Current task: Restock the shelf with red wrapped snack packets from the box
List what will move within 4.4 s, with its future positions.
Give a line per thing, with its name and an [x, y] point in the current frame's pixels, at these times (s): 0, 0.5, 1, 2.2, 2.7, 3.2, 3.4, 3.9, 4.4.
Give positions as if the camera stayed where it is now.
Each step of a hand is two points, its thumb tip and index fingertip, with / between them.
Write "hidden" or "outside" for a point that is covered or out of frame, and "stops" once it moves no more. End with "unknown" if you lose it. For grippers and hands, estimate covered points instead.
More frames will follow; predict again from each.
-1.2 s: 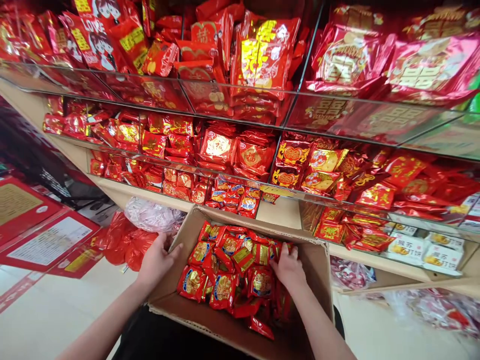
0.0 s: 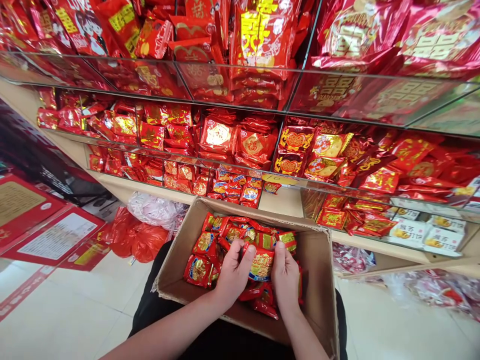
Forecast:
open cardboard box: [246, 272] [246, 272] [246, 272] [238, 243] [232, 236] [243, 251] [243, 263] [245, 275] [245, 275]
red and gold snack packet: [259, 264] [264, 265] [262, 267] [273, 191] [274, 192] [270, 190] stops
red and gold snack packet: [246, 248] [246, 248] [246, 248] [246, 248] [246, 248] [246, 248] [246, 248] [250, 242] [246, 261]
left hand: [251, 247]/[249, 253] [255, 245]/[252, 253] [250, 239]/[248, 250] [199, 217]/[194, 201] [201, 219]/[194, 203] [200, 218]/[194, 202] [201, 220]/[194, 202] [205, 237]/[202, 220] [240, 247]/[244, 251]
right hand: [278, 246]/[268, 255] [286, 248]/[275, 254] [287, 248]/[276, 254] [275, 189]/[277, 191] [275, 187]/[274, 190] unknown

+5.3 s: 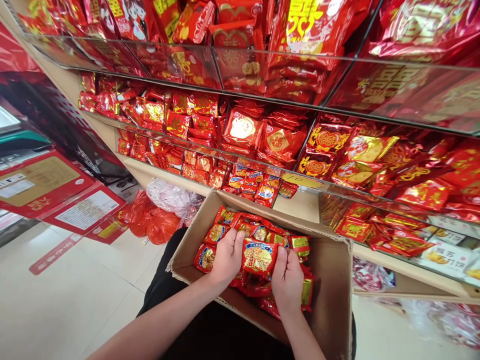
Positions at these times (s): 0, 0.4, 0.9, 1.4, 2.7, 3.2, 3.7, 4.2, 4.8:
open cardboard box: [262, 270] [262, 270] [262, 270] [262, 270] [254, 255] [246, 229] [251, 237] [261, 266] [261, 266]
red and gold snack packet: [258, 258] [260, 263] [258, 260] [262, 248] [301, 204] [287, 191] stops
red and gold snack packet: [272, 268] [272, 268] [272, 268] [272, 268] [272, 268] [272, 268] [272, 268] [272, 268] [275, 252]
left hand: [243, 233]/[239, 248] [242, 234]/[246, 242] [262, 280]/[265, 254] [256, 236]/[252, 234] [207, 216]/[202, 202] [207, 221]/[203, 207] [206, 220]/[203, 206] [233, 248]/[246, 236] [269, 239]/[267, 234]
right hand: [282, 251]/[276, 257] [284, 250]/[277, 254] [264, 257]/[260, 266] [282, 251]/[275, 252] [305, 201]/[309, 204] [286, 190]/[288, 192] [296, 201]/[301, 197] [291, 287]/[287, 281] [286, 246]/[282, 244]

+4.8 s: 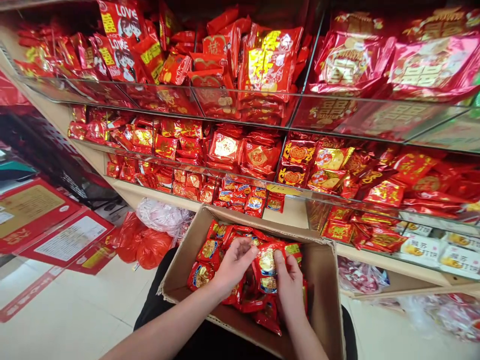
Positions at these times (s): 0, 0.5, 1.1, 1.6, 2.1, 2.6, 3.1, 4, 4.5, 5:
open cardboard box: [253, 282] [253, 282] [253, 282] [253, 282] [253, 282] [253, 282] [253, 282] [242, 263] [235, 246] [234, 243]
red and gold snack packet: [267, 262] [261, 266] [258, 270] [258, 272] [259, 272] [257, 269] [256, 267] [275, 206] stops
left hand: [257, 249]/[256, 245] [247, 249]/[248, 256] [242, 250]/[244, 256] [243, 252]/[246, 255] [245, 252]/[247, 256] [243, 249]/[245, 255] [242, 243]/[243, 252] [198, 233]/[195, 229] stops
right hand: [274, 254]/[272, 253] [277, 256]/[274, 264] [277, 258]/[273, 261] [278, 260]/[274, 261] [278, 262]/[272, 268] [279, 263]/[274, 270] [277, 256]/[274, 257] [279, 210]/[284, 207] [277, 204]/[281, 208] unknown

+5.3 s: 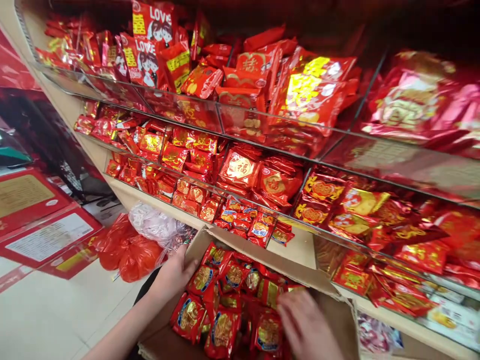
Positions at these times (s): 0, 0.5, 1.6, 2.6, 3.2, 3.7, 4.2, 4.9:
open cardboard box: [249, 310] [259, 355] stops
left hand: [195, 260]/[190, 256] [217, 289]/[224, 270] [266, 304]/[263, 306] [255, 303]/[253, 312] [254, 301]/[251, 306] [257, 301]/[251, 300] [253, 300]/[245, 292] [258, 293]/[256, 293]
right hand: [283, 304]/[276, 292] [272, 333]/[265, 319] [300, 324]/[283, 321] [297, 330]/[286, 329] [297, 323]/[286, 316] [297, 322]/[286, 314] [294, 323]/[282, 315] [305, 323]/[290, 313]

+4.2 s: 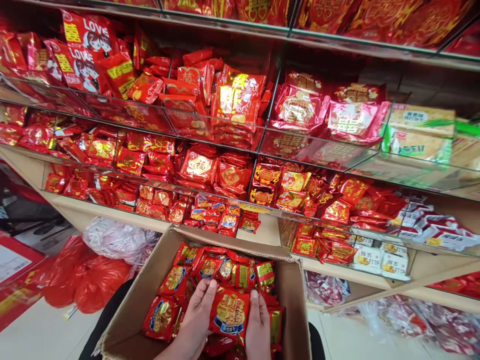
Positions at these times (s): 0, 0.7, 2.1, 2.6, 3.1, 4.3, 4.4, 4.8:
open cardboard box: [210, 303] [210, 303] [211, 260] [214, 264] [215, 289] [202, 315] stops
red and gold snack packet: [229, 313] [237, 304] hidden [249, 228] stops
red and gold snack packet: hidden hidden [234, 304] [234, 304] [234, 304] [237, 293] [237, 294] [230, 297]
left hand: [218, 283]/[213, 280] [221, 274]/[222, 277] [173, 247]/[170, 225] [173, 247]/[170, 227] [173, 248]/[169, 226] [215, 267]/[223, 273] stops

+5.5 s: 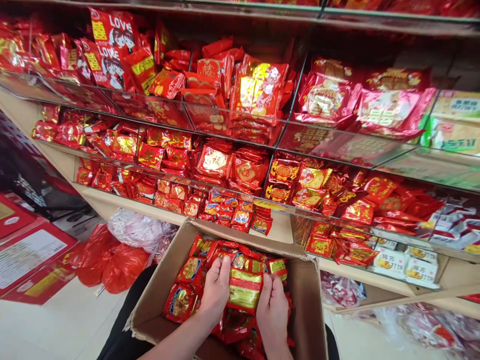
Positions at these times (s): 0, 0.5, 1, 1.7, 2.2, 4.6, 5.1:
open cardboard box: [229, 298] [229, 298] [229, 298] [229, 298] [229, 298] [229, 278] [227, 278]
red and gold snack packet: [245, 290] [247, 291] [247, 283] [237, 301] [243, 302] [257, 226] [257, 226]
left hand: [233, 258]/[233, 266] [236, 261]/[241, 266] [239, 268]/[240, 252] [245, 274]/[241, 279] [250, 317]/[244, 302] [180, 251]/[177, 246] [179, 251]/[175, 233]
right hand: [267, 277]/[262, 283] [267, 281]/[261, 281] [271, 291]/[265, 283] [247, 305]/[252, 295] [255, 296]/[258, 302] unknown

